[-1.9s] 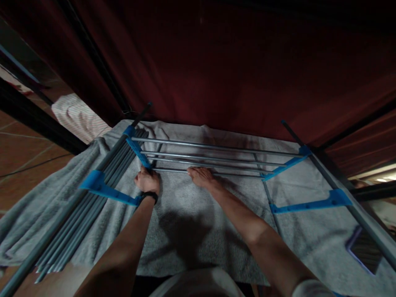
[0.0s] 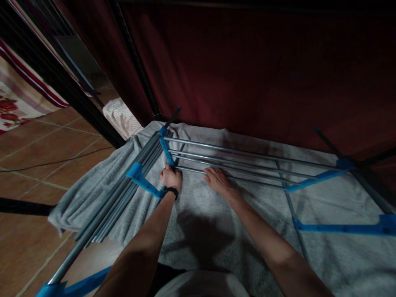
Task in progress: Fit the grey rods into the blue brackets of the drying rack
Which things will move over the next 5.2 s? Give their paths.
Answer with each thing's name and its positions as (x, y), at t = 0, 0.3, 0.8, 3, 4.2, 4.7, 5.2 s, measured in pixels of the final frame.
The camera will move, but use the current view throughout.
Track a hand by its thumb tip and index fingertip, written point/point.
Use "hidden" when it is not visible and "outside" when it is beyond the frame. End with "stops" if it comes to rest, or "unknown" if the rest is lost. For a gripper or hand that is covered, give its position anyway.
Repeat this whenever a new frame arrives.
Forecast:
right hand: (205, 177)/(204, 175) (204, 175)/(199, 167) (202, 169)/(197, 166) stops

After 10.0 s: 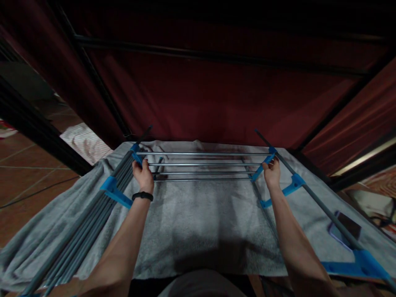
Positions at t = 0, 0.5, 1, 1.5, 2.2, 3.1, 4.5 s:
drying rack frame with blue brackets: (203, 165) (201, 155) (204, 156) (204, 154) (205, 153) (202, 149) (203, 150)
left hand: (144, 161)/(143, 162) (149, 149)/(147, 150) (151, 156)/(146, 152) (152, 151)/(152, 141) (132, 155)/(126, 158) (139, 150)/(134, 153) (159, 165)/(160, 158)
right hand: (264, 163)/(267, 157) (265, 153)/(264, 149) (256, 161)/(263, 153) (284, 160)/(288, 152) (282, 164)/(283, 164) (278, 159)/(277, 158) (262, 172)/(261, 163)

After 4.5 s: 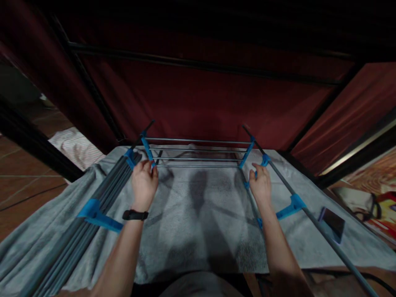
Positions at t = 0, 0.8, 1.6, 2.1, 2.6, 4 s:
left hand: (155, 168)/(155, 162) (149, 193)/(149, 190) (146, 195)/(147, 191) (149, 192)/(148, 190) (150, 193)/(148, 190) (150, 188)/(146, 191)
right hand: (254, 172)/(252, 165) (249, 192)/(248, 188) (157, 204)/(157, 195) (152, 204)/(153, 194) (167, 202)/(168, 193) (247, 191)/(248, 184)

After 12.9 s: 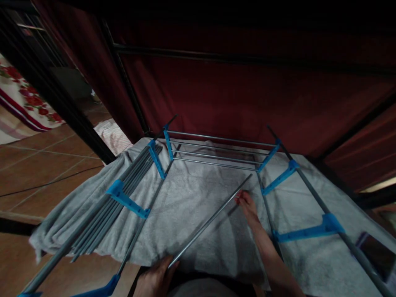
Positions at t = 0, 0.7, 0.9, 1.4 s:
grey metal rod: (213, 217) (203, 217) (201, 214) (199, 204)
left hand: (173, 265)/(177, 262) (179, 229)/(183, 225) (181, 223)/(184, 219) (178, 208)/(184, 205)

